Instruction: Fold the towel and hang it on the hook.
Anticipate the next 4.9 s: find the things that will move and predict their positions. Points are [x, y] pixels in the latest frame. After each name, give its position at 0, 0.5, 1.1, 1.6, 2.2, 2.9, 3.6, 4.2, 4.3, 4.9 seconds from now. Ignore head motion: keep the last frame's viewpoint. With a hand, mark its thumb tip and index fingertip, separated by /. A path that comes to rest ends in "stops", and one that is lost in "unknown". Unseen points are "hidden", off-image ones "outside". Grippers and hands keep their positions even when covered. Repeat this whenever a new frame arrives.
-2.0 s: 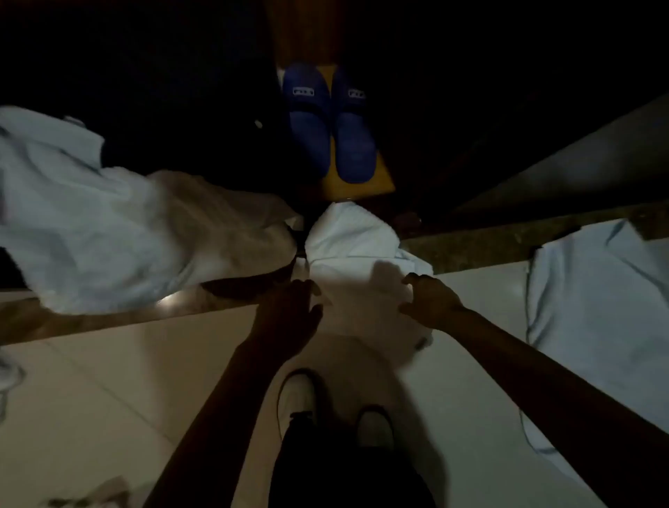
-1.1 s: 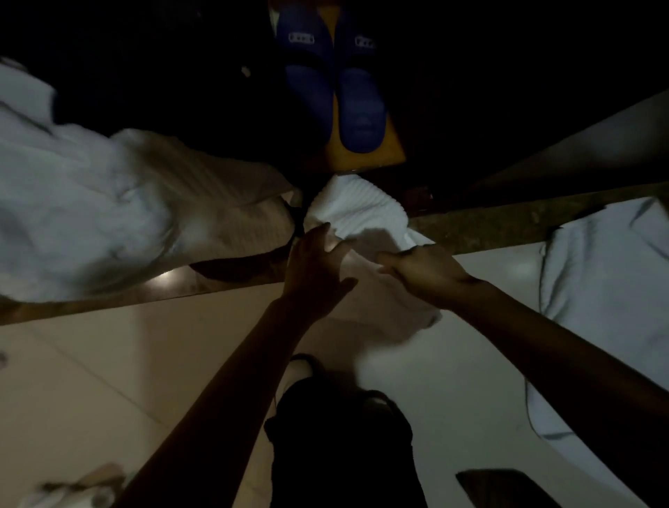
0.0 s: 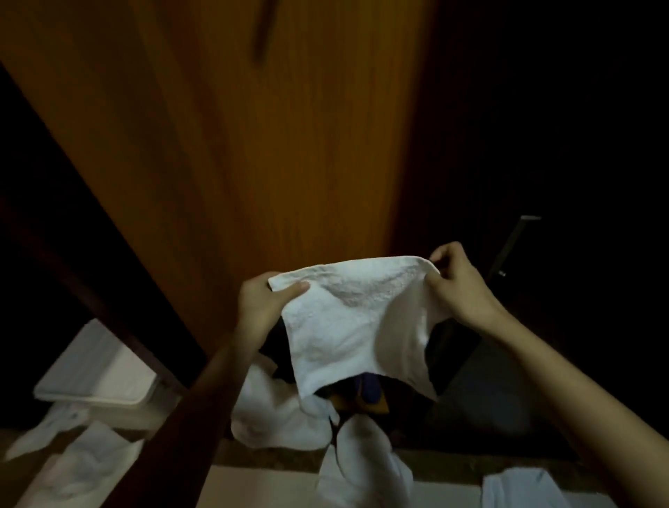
small white towel with flower emblem: [358, 319] [272, 291] [263, 338] [251, 321] [221, 270] [247, 237] [221, 239] [263, 287] [254, 284] [240, 293]
left hand: [307, 282]/[300, 280] [256, 205]/[271, 213] [260, 183]/[283, 196] [267, 200]/[279, 187] [202, 163]/[218, 159] [162, 120]/[184, 108] [199, 106]/[229, 117] [249, 146]/[278, 138] [243, 144]/[270, 138] [256, 158]/[277, 150]
right hand: [426, 269]/[429, 259] [313, 218]/[279, 220] [251, 203]/[264, 208] [249, 177]/[266, 180] [297, 200]/[308, 182] [270, 85]/[276, 89] [284, 106]/[292, 91] [281, 139]/[263, 101] [292, 134]/[238, 104] [227, 168]/[261, 149]

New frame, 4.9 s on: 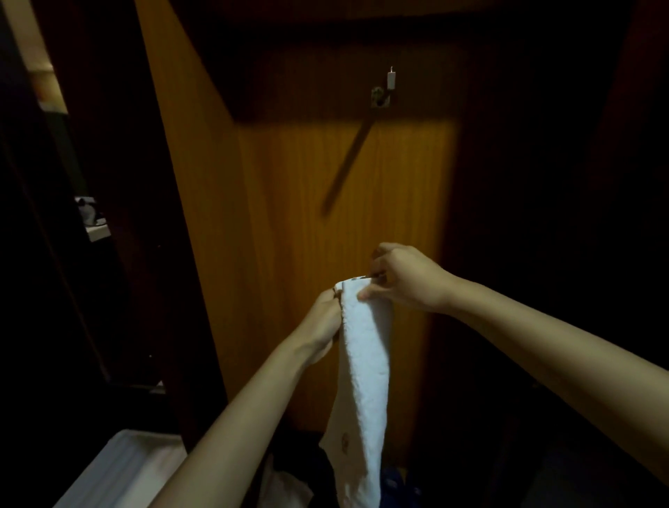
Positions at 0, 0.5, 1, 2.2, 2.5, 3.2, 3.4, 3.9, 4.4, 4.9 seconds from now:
small white towel with flower emblem: [363, 388] [357, 371] [352, 334] [348, 299] [347, 291] [326, 309] [334, 320] [341, 316] [341, 314] [368, 333]
left hand: [365, 289]/[381, 285] [367, 287]/[376, 275] [359, 251]/[340, 243] unknown
right hand: [351, 297]/[367, 283] [351, 267]/[361, 271] [343, 367]/[368, 345] unknown

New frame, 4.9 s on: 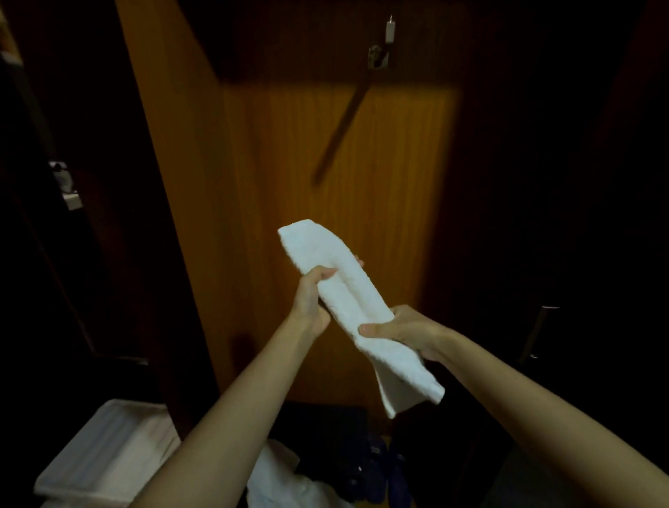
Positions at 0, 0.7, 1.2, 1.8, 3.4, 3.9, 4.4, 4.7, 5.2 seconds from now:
small white towel with flower emblem: [355, 306] [350, 286] [373, 226] [406, 47] hidden hidden [386, 77] [386, 77] hidden
left hand: [336, 271]/[347, 254] [305, 245]/[293, 261] [297, 222]/[296, 234] [308, 51]/[313, 50] unknown
right hand: [357, 332]/[361, 326] [408, 322]/[406, 313] [447, 213]/[446, 219] [498, 29]/[496, 45] unknown

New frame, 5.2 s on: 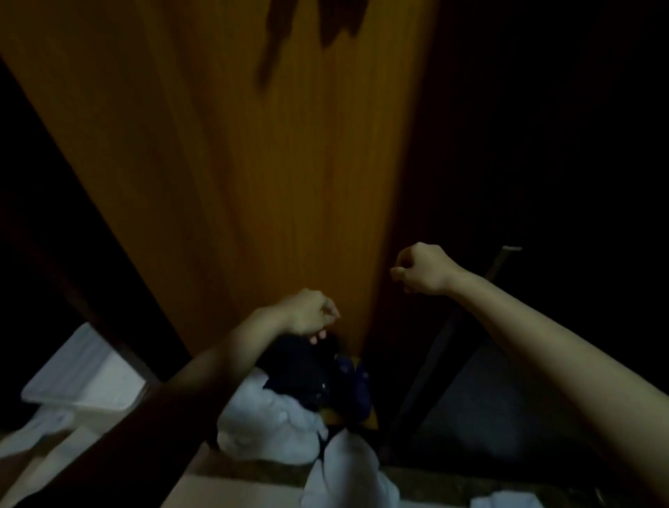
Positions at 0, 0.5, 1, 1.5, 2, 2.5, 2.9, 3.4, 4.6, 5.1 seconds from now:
white waffle-textured towel: [350, 473] [350, 473] [350, 473] [349, 487] [342, 503] outside outside outside outside outside
left hand: [333, 316]/[340, 319] [328, 464]/[333, 461] outside outside/[323, 499] outside/[324, 505] outside/[327, 507] outside outside outside outside
right hand: [391, 267]/[398, 278] [390, 451]/[391, 459] outside outside outside [375, 492]/outside [410, 471]/[402, 507] outside outside outside

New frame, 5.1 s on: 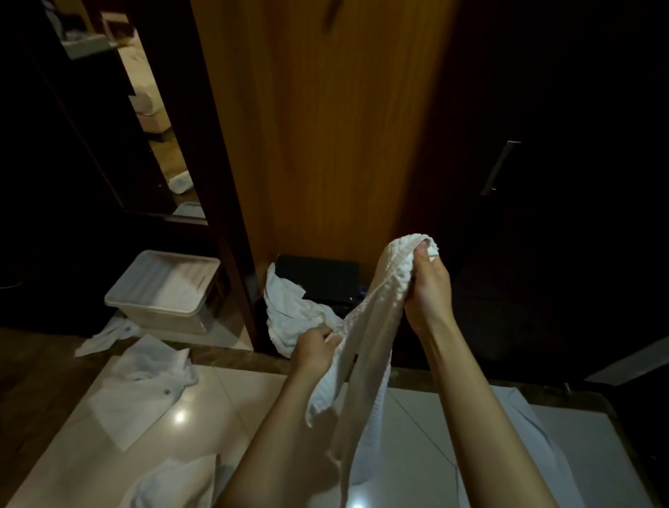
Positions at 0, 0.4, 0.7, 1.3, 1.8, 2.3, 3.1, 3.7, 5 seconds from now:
white waffle-textured towel: [368, 351] [360, 363] [349, 349] [339, 336] [373, 371] [374, 371] [374, 373] [378, 333] [387, 357]
left hand: [338, 331]/[333, 341] [320, 290]/[317, 299] [306, 271]/[298, 273] [333, 268]/[333, 263] [383, 330]/[367, 253] [387, 314]/[367, 249] [381, 290]/[386, 268] [361, 288]/[346, 249] [379, 233]/[414, 268]
right hand: [418, 241]/[399, 244] [450, 258]/[443, 265] [448, 288]/[451, 300] [360, 284]/[360, 294] [385, 284]/[379, 292] [397, 304]/[396, 287] [382, 290]/[380, 286] [407, 247]/[403, 248] [395, 249]/[394, 255]

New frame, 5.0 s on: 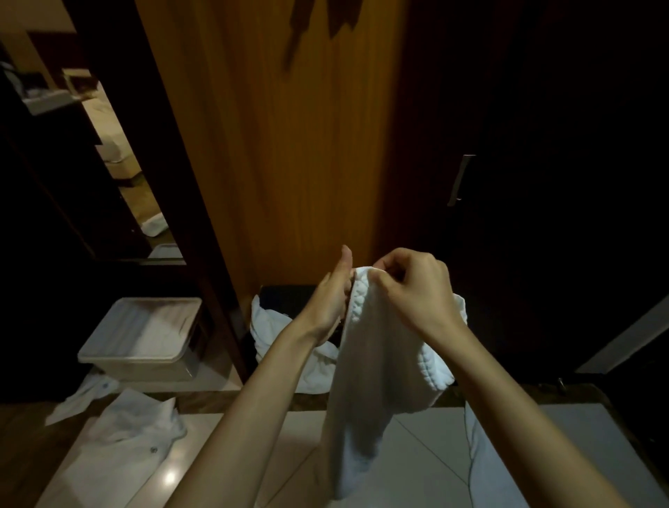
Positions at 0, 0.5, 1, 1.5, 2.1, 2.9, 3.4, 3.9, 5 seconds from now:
white waffle-textured towel: [378, 372] [360, 375] [331, 357] [347, 354] [345, 336] [337, 348] [335, 363] [354, 356] [363, 355]
left hand: [355, 250]/[393, 280] [366, 269]/[377, 287] [313, 266]/[319, 287] [299, 256]/[305, 281] [297, 253]/[309, 271] [331, 260]/[333, 283] [333, 271]/[346, 263] [326, 257]/[340, 275] [366, 287]/[360, 264]
right hand: [372, 265]/[372, 271] [376, 296]/[381, 284] [405, 347]/[409, 358] [417, 275]/[417, 256] [398, 273]/[406, 247] [368, 321]/[386, 316] [367, 283]/[353, 278] [375, 279]/[376, 283] [390, 277]/[374, 270]

